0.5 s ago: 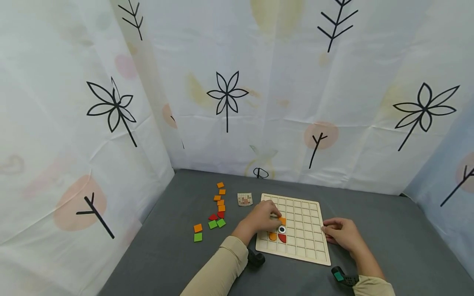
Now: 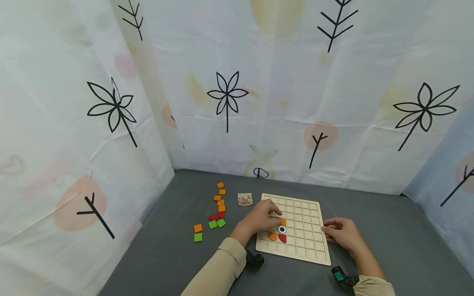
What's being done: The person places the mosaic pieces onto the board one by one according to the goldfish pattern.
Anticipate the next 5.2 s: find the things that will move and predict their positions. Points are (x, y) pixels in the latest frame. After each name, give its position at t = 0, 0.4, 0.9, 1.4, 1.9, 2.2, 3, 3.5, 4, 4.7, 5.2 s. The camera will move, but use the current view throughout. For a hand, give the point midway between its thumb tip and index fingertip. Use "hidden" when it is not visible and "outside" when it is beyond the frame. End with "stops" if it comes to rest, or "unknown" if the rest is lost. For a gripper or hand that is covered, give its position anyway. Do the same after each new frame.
red quarter-circle tile: (221, 215) (221, 215) (221, 215) (221, 215) (221, 214) (221, 213) (219, 212) (220, 207) (258, 201) (282, 212) (284, 214)
left hand: (281, 219) (264, 212) (228, 205) (222, 208) (220, 213) (220, 218) (219, 215) (221, 211) (259, 205) (285, 214) (284, 213)

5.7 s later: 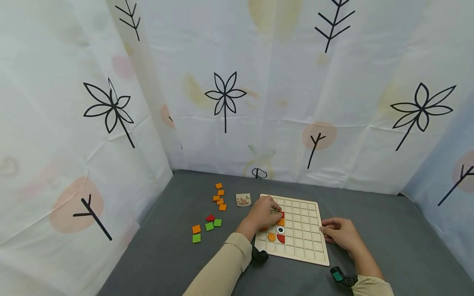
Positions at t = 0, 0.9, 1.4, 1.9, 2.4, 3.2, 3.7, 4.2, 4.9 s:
orange square tile: (223, 207) (223, 207) (223, 207) (223, 208) (223, 209) (232, 204) (278, 213) (290, 223) (289, 223)
left hand: (282, 213) (239, 199) (224, 205) (224, 208) (223, 212) (233, 206) (279, 215) (292, 225) (291, 225)

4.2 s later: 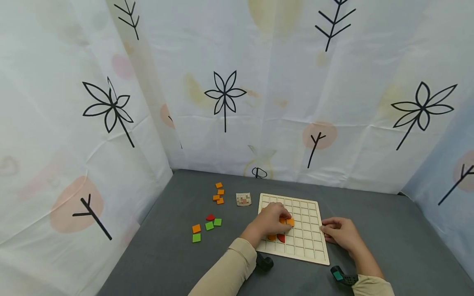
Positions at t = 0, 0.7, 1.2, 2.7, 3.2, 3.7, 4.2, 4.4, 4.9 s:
orange square tile: (216, 197) (216, 197) (216, 197) (216, 197) (220, 194) (254, 200) (286, 220) (291, 227) (290, 230)
left hand: (292, 224) (291, 225) (279, 212) (217, 199) (221, 197) (256, 203) (289, 223) (294, 230) (292, 232)

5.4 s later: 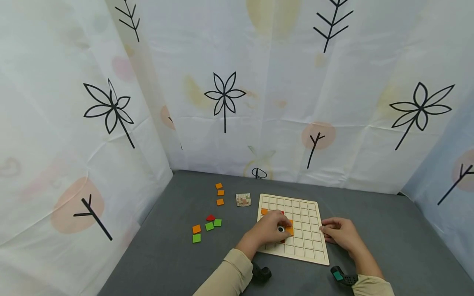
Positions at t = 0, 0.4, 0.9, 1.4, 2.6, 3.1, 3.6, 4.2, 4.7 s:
orange square tile: (220, 201) (220, 201) (220, 201) hidden (220, 202) (241, 206) (276, 219) (292, 235) (289, 238)
left hand: (291, 231) (290, 229) (257, 206) (225, 197) (220, 204) (241, 208) (276, 222) (293, 237) (291, 239)

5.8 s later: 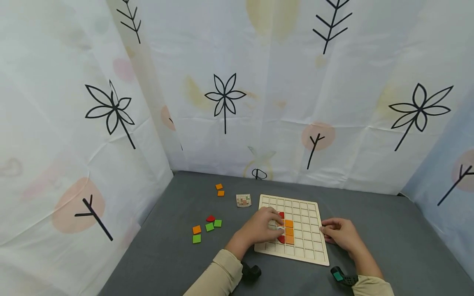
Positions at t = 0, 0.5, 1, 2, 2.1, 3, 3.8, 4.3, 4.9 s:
orange square tile: (221, 193) (221, 193) (221, 193) (228, 194) (235, 193) (293, 222) (297, 226) stops
left hand: (283, 230) (242, 193) (225, 192) (231, 194) (237, 194) (297, 224) (300, 228) (300, 229) (287, 215)

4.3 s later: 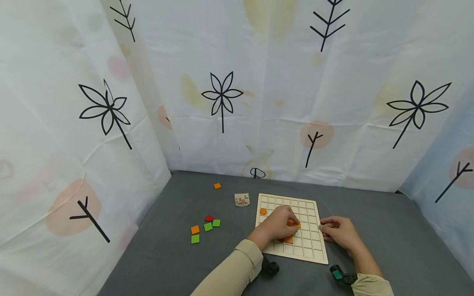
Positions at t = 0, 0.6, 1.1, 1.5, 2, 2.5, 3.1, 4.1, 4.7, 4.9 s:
orange square tile: (217, 186) (217, 186) (217, 186) (217, 186) (217, 186) (216, 187) (218, 188) (290, 221) (297, 233) (297, 233)
left hand: (299, 228) (286, 214) (244, 186) (228, 181) (224, 184) (218, 188) (220, 188) (294, 224) (302, 236) (301, 234)

